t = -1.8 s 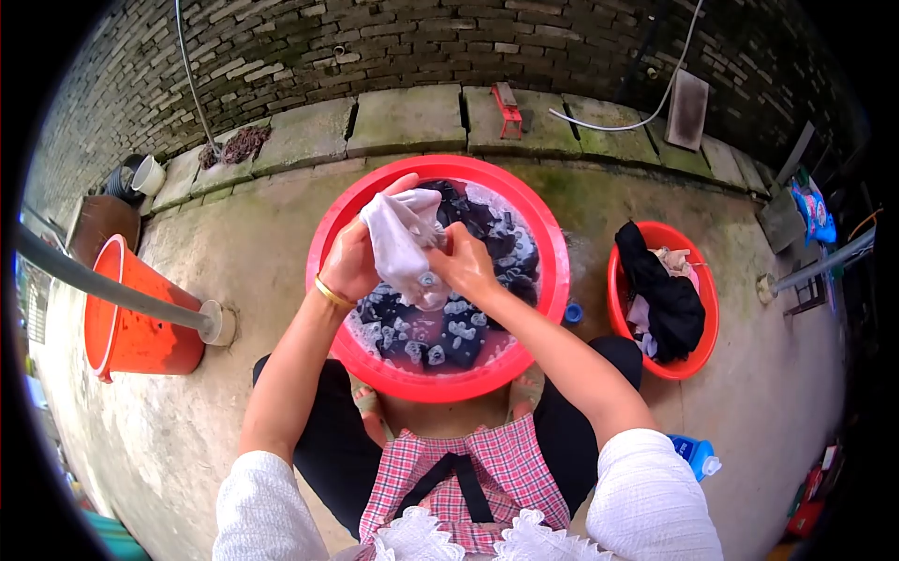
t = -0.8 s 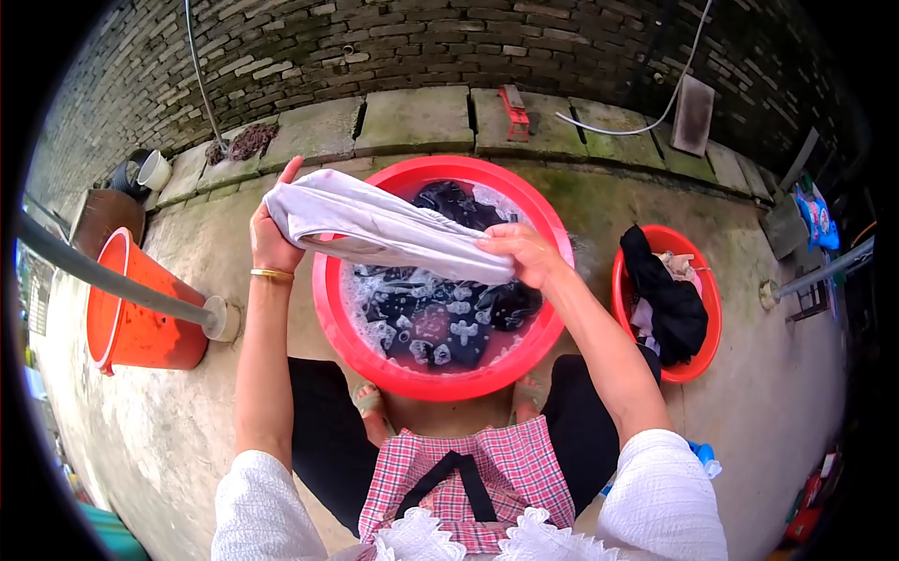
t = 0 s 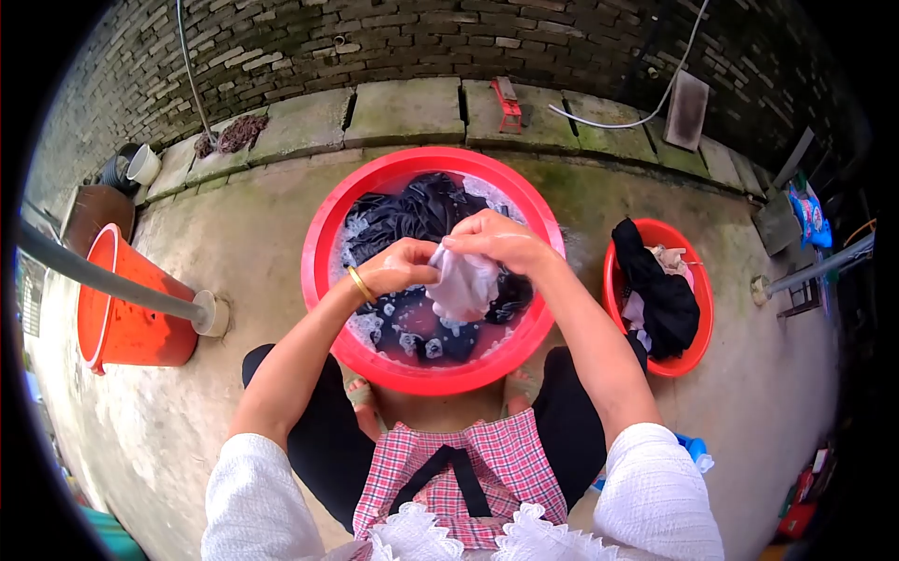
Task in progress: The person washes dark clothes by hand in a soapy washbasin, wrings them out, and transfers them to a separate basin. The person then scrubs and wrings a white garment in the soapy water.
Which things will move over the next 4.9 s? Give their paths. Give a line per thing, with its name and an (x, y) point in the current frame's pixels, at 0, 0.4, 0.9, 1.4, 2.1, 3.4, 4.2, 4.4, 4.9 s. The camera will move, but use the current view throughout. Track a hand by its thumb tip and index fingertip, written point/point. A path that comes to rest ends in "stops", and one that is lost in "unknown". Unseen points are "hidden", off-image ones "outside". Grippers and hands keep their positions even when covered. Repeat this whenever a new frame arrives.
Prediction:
white garment: (462, 283) (424, 253) (383, 228) (423, 237) (503, 275) (428, 330) (408, 337) (418, 336) (419, 336)
left hand: (444, 276)/(454, 272) (430, 229)/(439, 204) (369, 199)/(369, 174) (375, 245)/(378, 221) (396, 291)/(416, 288) (400, 311)/(400, 329) (357, 332)/(355, 326) (348, 324)/(348, 317) (411, 345)/(410, 342)
right hand: (449, 247)/(455, 256) (463, 283)/(450, 262) (442, 235)/(438, 230) (478, 185)/(474, 184) (612, 184)/(606, 177) (458, 321)/(451, 313) (473, 381)/(469, 377) (488, 355)/(480, 351) (432, 335)/(432, 334)

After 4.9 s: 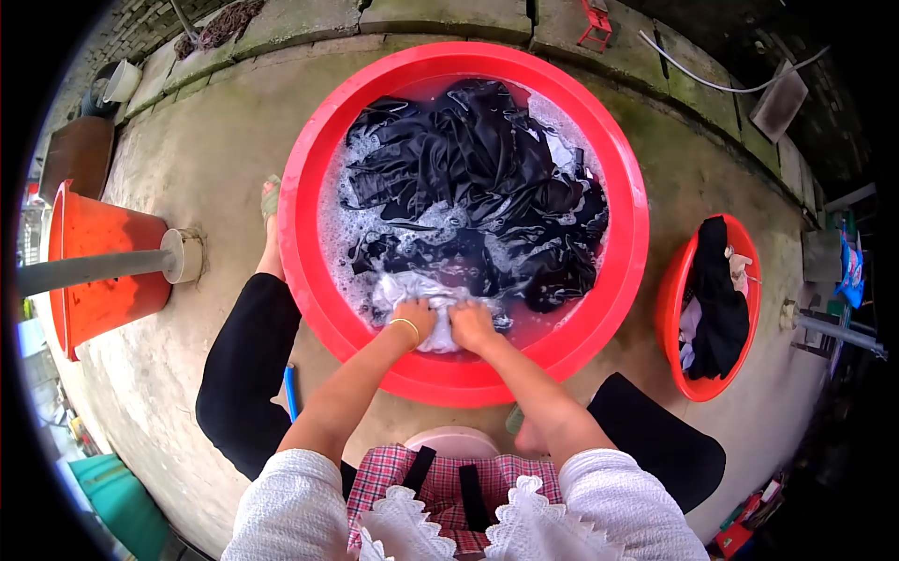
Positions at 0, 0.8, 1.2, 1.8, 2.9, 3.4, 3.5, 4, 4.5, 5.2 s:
white garment: (437, 311) (438, 347) (485, 353) (470, 353) (457, 355) (473, 353) (465, 353) (445, 348) (450, 347) (522, 333)
left hand: (425, 323)/(425, 315) (387, 348)/(388, 321) (455, 338)/(464, 330) (439, 332)/(433, 310) (500, 351)/(508, 333) (488, 321)/(493, 324) (479, 321)/(493, 345) (449, 330)/(463, 335) (472, 347)/(477, 329) (512, 319)/(538, 305)
right hand: (454, 314)/(455, 312) (486, 371)/(506, 351) (527, 322)/(513, 293) (484, 386)/(492, 374) (498, 349)/(520, 335) (541, 316)/(539, 316) (575, 300)/(572, 298) (631, 294)/(629, 291) (626, 291)/(621, 288) (532, 322)/(535, 319)

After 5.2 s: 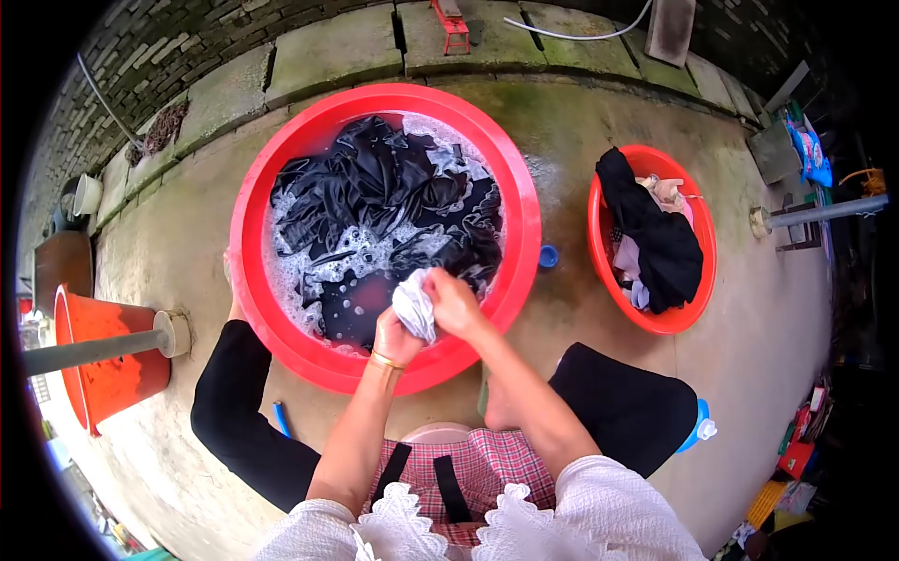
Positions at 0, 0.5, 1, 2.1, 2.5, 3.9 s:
white garment: (414, 304) (362, 320) (334, 328) (388, 360) (400, 366) (302, 267)
left hand: (398, 293)/(422, 277) (338, 316)/(378, 293) (240, 278)/(294, 255) (355, 316)/(379, 324) (356, 335)/(395, 323) (271, 212)/(286, 227)
right hand: (419, 292)/(424, 290) (364, 328)/(369, 322) (387, 253)/(396, 278) (358, 294)/(383, 296) (363, 308)/(398, 311) (214, 292)/(235, 273)

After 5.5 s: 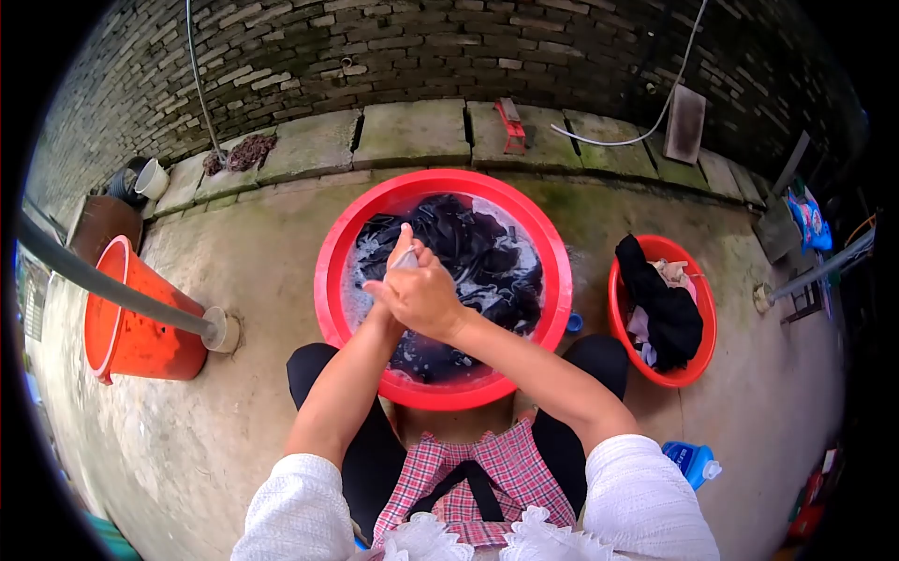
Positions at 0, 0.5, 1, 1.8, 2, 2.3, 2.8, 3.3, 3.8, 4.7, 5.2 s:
white garment: (407, 261) (451, 313) (450, 273) (430, 299) (461, 293) (457, 261) (456, 277) (475, 277) (456, 261) (480, 292) hidden
left hand: (402, 228)/(412, 244) (416, 236)/(426, 249) (428, 231)/(452, 240) (412, 220)/(430, 236) (430, 229)/(445, 243) (418, 237)/(430, 246) (403, 219)/(401, 228) (421, 222)/(431, 239) (431, 225)/(448, 232) (416, 236)/(429, 240) (416, 229)/(429, 234)
right hand: (395, 265)/(402, 271) (415, 248)/(423, 254) (436, 232)/(446, 240) (418, 249)/(423, 262) (429, 227)/(441, 237) (402, 263)/(414, 271) (472, 260)/(488, 262) (397, 259)/(422, 262) (444, 216)/(453, 229) (399, 260)/(403, 252) (419, 239)/(424, 238)

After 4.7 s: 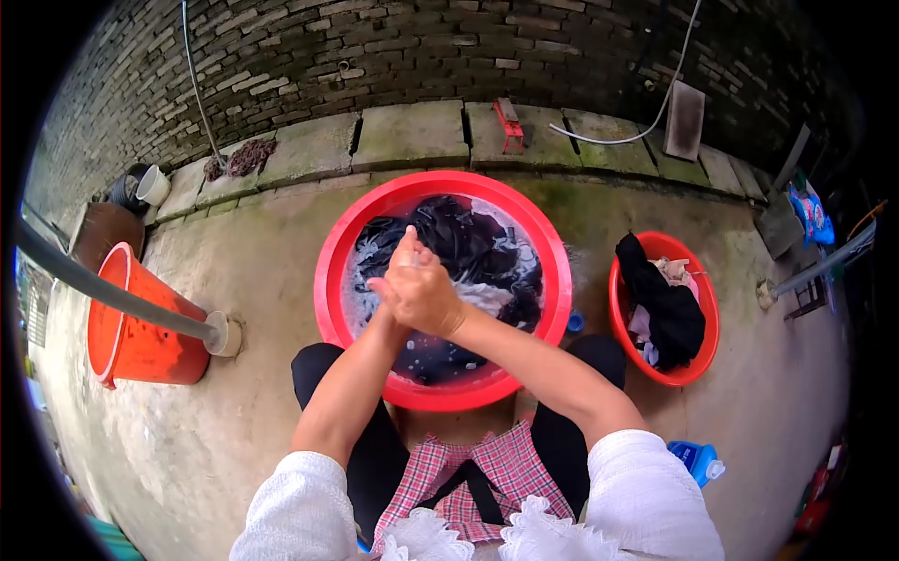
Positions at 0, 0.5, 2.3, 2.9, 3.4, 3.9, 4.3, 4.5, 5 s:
white garment: (475, 295) hidden (472, 265) (464, 308) (420, 257) (455, 277) (431, 244) (412, 248) (451, 229)
left hand: (411, 239)/(424, 243) (410, 232)/(423, 237) (439, 236)/(441, 260) (424, 234)/(438, 240) (414, 233)/(420, 248) (443, 229)/(443, 249) (370, 204)/(390, 209) (392, 221)/(414, 241) (423, 228)/(437, 244)
right hand: (391, 264)/(396, 255) (413, 242)/(418, 241) (484, 216)/(497, 221) (431, 229)/(436, 238) (401, 253)/(409, 255) (450, 226)/(464, 243) (476, 214)/(471, 206) (384, 270)/(400, 273) (427, 245)/(438, 247)

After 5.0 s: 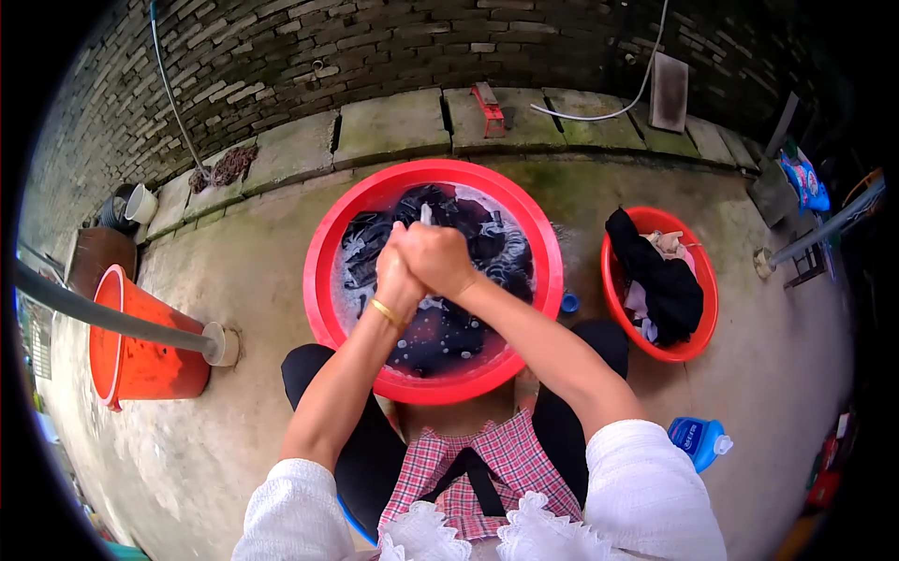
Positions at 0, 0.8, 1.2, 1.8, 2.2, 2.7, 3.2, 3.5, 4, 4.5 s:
white garment: (426, 219) (481, 333) (475, 340) (478, 322) (448, 311) (398, 275) (421, 264) (434, 259) (430, 264) (427, 268)
left hand: (398, 220)/(413, 235) (467, 329)/(469, 325) (457, 351)/(457, 349) (458, 309)/(460, 308) (435, 287)/(437, 286) (384, 227)/(385, 226) (381, 204)/(396, 216) (381, 213)/(394, 224) (382, 215)/(399, 217) (394, 216)/(407, 227)
right hand: (401, 237)/(414, 238) (586, 289)/(583, 289) (571, 297)/(569, 297) (575, 260)/(574, 259) (448, 307)/(456, 305) (428, 269)/(430, 265) (372, 220)/(389, 225) (368, 232)/(379, 234) (386, 217)/(400, 226) (405, 207)/(414, 220)

